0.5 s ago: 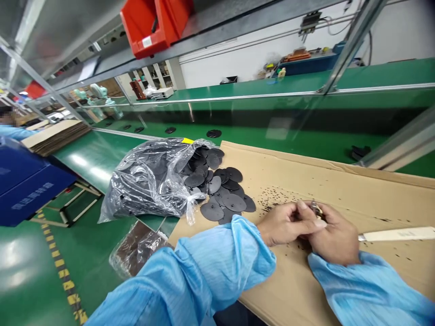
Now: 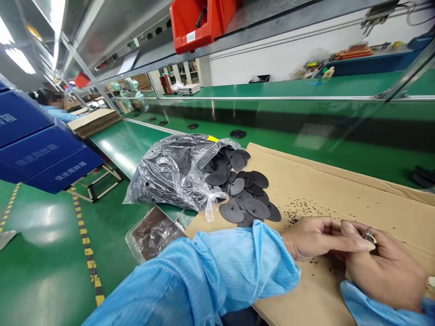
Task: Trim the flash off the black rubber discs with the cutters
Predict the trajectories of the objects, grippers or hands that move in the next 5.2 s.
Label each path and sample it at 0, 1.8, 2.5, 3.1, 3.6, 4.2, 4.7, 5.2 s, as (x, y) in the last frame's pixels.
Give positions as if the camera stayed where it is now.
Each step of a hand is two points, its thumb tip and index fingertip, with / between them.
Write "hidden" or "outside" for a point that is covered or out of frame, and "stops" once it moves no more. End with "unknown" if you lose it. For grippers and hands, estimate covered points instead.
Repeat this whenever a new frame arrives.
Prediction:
metal cutters with cream handles: (369, 237) hidden (368, 214) outside (386, 238) (355, 234) (365, 236) (355, 236)
curved black part with stem: (423, 177) hidden (332, 199) (356, 224) (336, 212) (328, 208) (332, 206) (335, 209)
left hand: (378, 257)/(360, 237) (336, 209)/(336, 220) (305, 191)/(338, 217) (340, 225)/(333, 207) (322, 209)/(317, 200) (318, 205)/(313, 195) (328, 211)/(311, 196) (322, 203)/(315, 204)
right hand: (342, 228)/(339, 223) (370, 137)/(370, 145) (336, 210)/(330, 189) (405, 242)/(428, 234) (363, 236)/(374, 219) (354, 239)/(351, 220) (356, 241)/(353, 220) (350, 243)/(349, 221)

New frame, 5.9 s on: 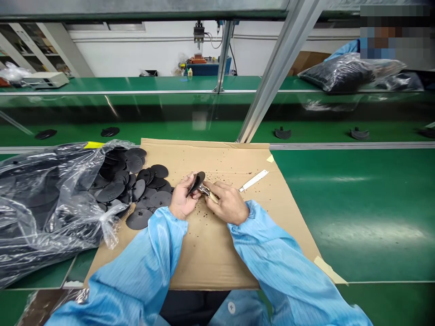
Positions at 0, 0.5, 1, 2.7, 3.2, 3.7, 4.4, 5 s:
metal cutters with cream handles: (207, 191) (207, 191) (208, 193) (162, 190) (169, 180) (233, 178) (226, 179) (228, 179)
curved black part with stem: (196, 183) (194, 184) (196, 186) hidden hidden (206, 174) (198, 176) (199, 177)
black rubber disc: hidden hidden hidden hidden (187, 187) (224, 178) (209, 182) (212, 184)
right hand: (208, 196)/(202, 184) (209, 197)/(201, 184) (215, 199)/(202, 188) (172, 189)/(167, 188) (179, 182)/(173, 180) (224, 182)/(218, 182) (214, 181)/(217, 181) (210, 183)/(219, 181)

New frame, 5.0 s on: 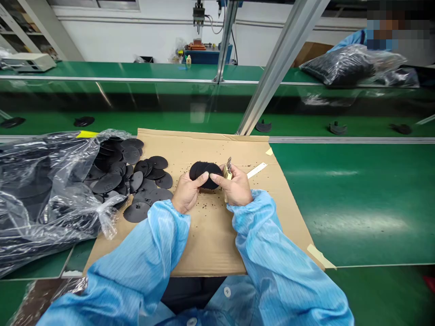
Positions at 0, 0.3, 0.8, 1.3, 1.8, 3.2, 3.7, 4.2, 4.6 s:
metal cutters with cream handles: (228, 170) (221, 174) (216, 182) (230, 170) (233, 169) hidden hidden (207, 185) (223, 177)
curved black part with stem: (198, 169) (200, 170) (202, 173) (193, 167) (178, 114) (154, 121) stops
black rubber disc: (211, 177) (201, 170) (203, 172) (196, 171) (179, 115) (155, 121) stops
curved black part with stem: (263, 127) (263, 127) (263, 127) (263, 127) (263, 127) hidden hidden (200, 168) (188, 170)
left hand: (209, 173)/(209, 167) (200, 166)/(204, 167) (201, 166)/(207, 173) (201, 168)/(195, 162) (193, 125)/(183, 108) (225, 186)/(230, 181) unknown
right hand: (210, 174)/(218, 173) (208, 176)/(207, 172) (210, 178)/(205, 177) (220, 168)/(219, 166) (225, 165)/(224, 166) unknown

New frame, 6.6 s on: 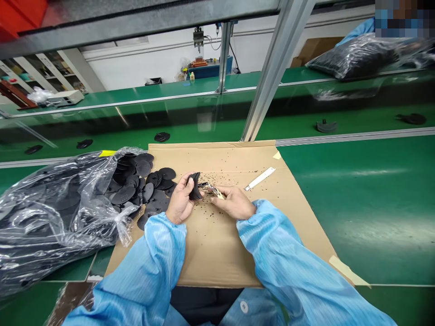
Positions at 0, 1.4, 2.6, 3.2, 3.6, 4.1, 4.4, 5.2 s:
metal cutters with cream handles: (215, 191) (205, 211) (207, 202) (228, 185) (162, 172) (168, 168) (208, 167) (219, 186)
curved black part with stem: (194, 186) (199, 184) (195, 195) (197, 182) (197, 183) (197, 184) (198, 184) (193, 181)
black rubber disc: hidden hidden hidden hidden hidden (173, 176) (195, 174) (203, 188)
left hand: (196, 178)/(193, 173) (197, 181)/(194, 178) (200, 184)/(202, 181) (194, 178)/(190, 177) unknown
right hand: (211, 198)/(205, 193) (202, 214)/(192, 201) (212, 207)/(201, 200) (224, 184)/(217, 184) (166, 176)/(164, 174) (176, 169)/(170, 169) (199, 171)/(195, 165) (210, 187)/(210, 180)

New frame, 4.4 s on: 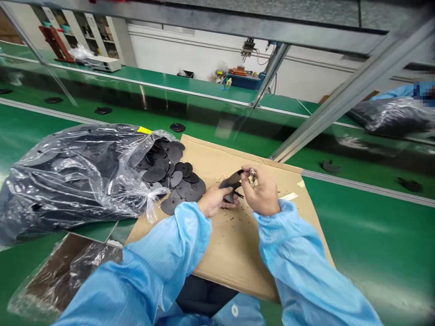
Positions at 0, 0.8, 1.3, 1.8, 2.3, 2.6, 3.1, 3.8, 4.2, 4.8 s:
metal cutters with cream handles: (253, 176) (252, 195) (254, 196) (255, 195) (259, 197) (260, 197) (259, 196) (255, 199) (253, 202) (265, 196)
curved black part with stem: (229, 187) (241, 184) (244, 186) (244, 188) (249, 190) (250, 191) (248, 190) (243, 189) (253, 193) (239, 185)
black rubber disc: (236, 177) (250, 194) (252, 194) (254, 195) (259, 198) (259, 197) (258, 196) (246, 188) (255, 191) (245, 188)
left hand: (236, 186)/(235, 188) (239, 187)/(234, 179) (240, 192)/(235, 183) (242, 193)/(239, 185) (242, 195)/(240, 190) (242, 195)/(240, 190) (242, 194)/(239, 189) (234, 185)/(233, 186) (237, 186)/(237, 193) (236, 185)/(228, 176)
right hand: (242, 176)/(238, 170) (243, 194)/(244, 187) (245, 193)/(245, 187) (244, 192)/(245, 188) (242, 197)/(246, 193) (242, 197)/(247, 192) (243, 195)/(245, 191) (243, 196)/(241, 190) (244, 197)/(240, 195) (256, 189)/(253, 189)

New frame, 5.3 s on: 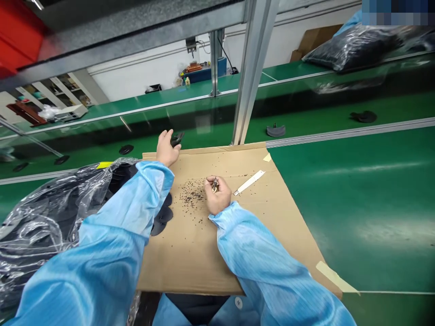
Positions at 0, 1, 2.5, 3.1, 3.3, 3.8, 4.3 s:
curved black part with stem: (176, 139) (153, 160) stops
black rubber disc: (177, 140) (154, 161) stops
left hand: (181, 147)/(177, 134) (223, 206)/(207, 180) (220, 202)/(208, 180) stops
right hand: (205, 181)/(206, 181) (204, 185)/(204, 187) stops

